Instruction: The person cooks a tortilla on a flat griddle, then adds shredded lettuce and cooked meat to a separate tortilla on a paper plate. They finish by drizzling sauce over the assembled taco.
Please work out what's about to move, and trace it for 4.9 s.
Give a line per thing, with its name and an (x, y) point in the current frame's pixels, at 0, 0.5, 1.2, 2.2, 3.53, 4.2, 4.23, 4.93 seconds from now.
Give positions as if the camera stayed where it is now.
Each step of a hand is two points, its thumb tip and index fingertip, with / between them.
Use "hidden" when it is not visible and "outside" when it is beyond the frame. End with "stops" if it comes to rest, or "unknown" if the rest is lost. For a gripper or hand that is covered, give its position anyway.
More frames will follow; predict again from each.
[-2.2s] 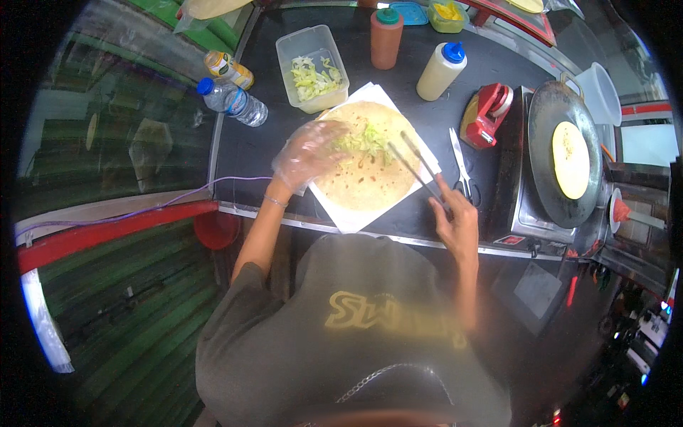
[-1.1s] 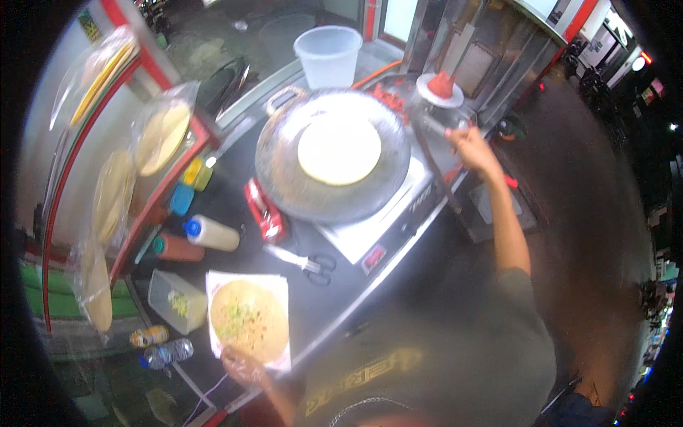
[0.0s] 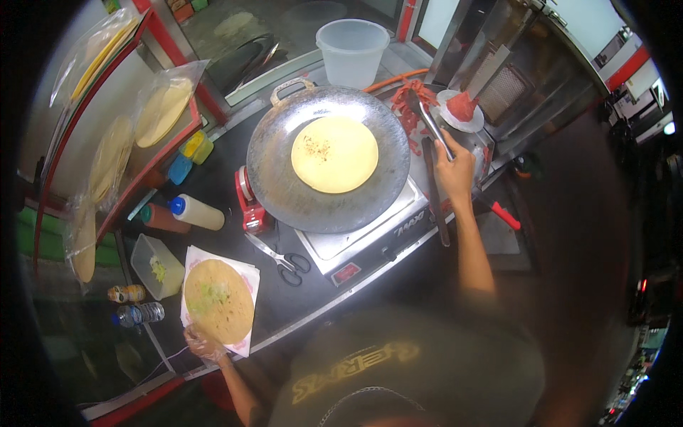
metal tongs: (431, 125) (445, 122) (247, 258) (237, 305) (242, 307) (254, 308) (253, 307) (418, 149)
bunch of red meat strips: (412, 98) (432, 90) (217, 262) (211, 312) (210, 316) (215, 314) (214, 314) (221, 304)
left hand: (192, 329)/(193, 325) (188, 339)/(189, 334) (233, 325)/(216, 314) (232, 317)/(223, 302) (226, 328)/(216, 317) (229, 327)/(222, 319) (227, 329)/(219, 321) (223, 327)/(211, 321)
right hand: (440, 139)/(443, 127) (448, 137)/(454, 125) (279, 265)/(261, 248) (259, 307)/(245, 294) (267, 315)/(254, 299) (277, 313)/(263, 298) (279, 313)/(265, 298) (427, 180)/(433, 161)

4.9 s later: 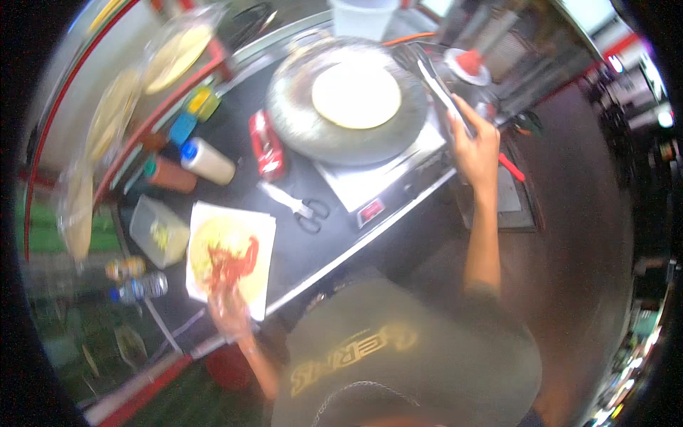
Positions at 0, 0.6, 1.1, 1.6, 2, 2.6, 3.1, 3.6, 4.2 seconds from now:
metal tongs: (440, 91) (431, 73) (426, 55) (259, 263) (277, 252) (464, 113) hidden hidden hidden
small bunch of red meat strips: hidden (418, 63) (380, 36) (220, 264) (224, 268) stops
white sauce squeeze bottle with blue cap: (208, 161) (208, 161) (208, 161) (208, 161) (208, 161) (208, 161) (202, 156) outside (227, 150)
left hand: (233, 291)/(220, 285) (217, 298)/(213, 296) (236, 290)/(216, 290) (245, 281)/(217, 271) (233, 295)/(225, 287) (226, 312)/(206, 306) (220, 143)/(192, 144) (202, 302)/(187, 295) (209, 308)/(204, 304)
right hand: (449, 118)/(453, 102) (435, 83)/(437, 72) (454, 94)/(451, 74) (286, 257)/(267, 247) (303, 247)/(282, 236) (464, 115)/(464, 105) (376, 148)/(366, 132) (226, 70)/(235, 11) (233, 227)/(223, 184)

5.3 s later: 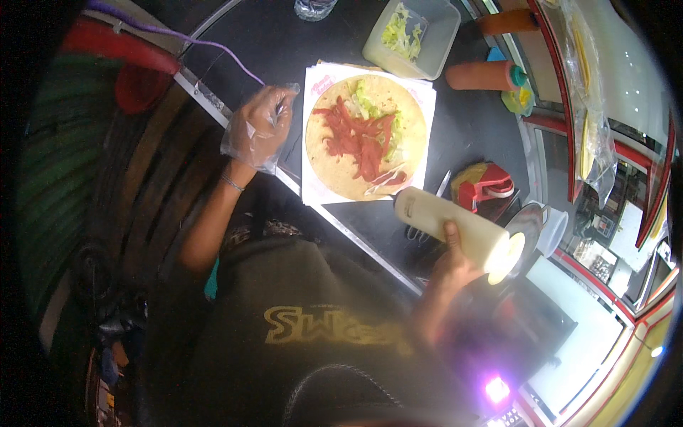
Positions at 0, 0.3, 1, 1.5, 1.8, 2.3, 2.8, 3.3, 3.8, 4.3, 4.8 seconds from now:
white sauce squeeze bottle with blue cap: (449, 226) (482, 211) (478, 181) (440, 165) (455, 131) (435, 113) (469, 176) (397, 211) (500, 142) stops
red sauce squeeze bottle with green cap: (485, 76) (485, 76) (485, 76) (485, 76) (485, 76) (485, 76) (485, 76) (485, 76) (485, 76) (480, 82) (484, 233)
left hand: (287, 102)/(290, 94) (287, 103)/(291, 95) (289, 103)/(291, 95) (287, 108)/(291, 96) (290, 105)/(293, 97) (287, 105)/(291, 96) (283, 100)/(287, 93) (401, 162)/(409, 167) (508, 161)/(524, 123) (487, 117)/(492, 72) (317, 121)/(319, 89)
right hand: (469, 216)/(491, 215) (476, 207)/(500, 207) (469, 177)/(503, 173) (464, 144)/(489, 140) (461, 122)/(490, 118) (422, 108)/(450, 103) (480, 173)/(500, 165) (384, 252)/(422, 231) (422, 246)/(464, 238) (431, 212)/(428, 188) (490, 266)/(522, 244)

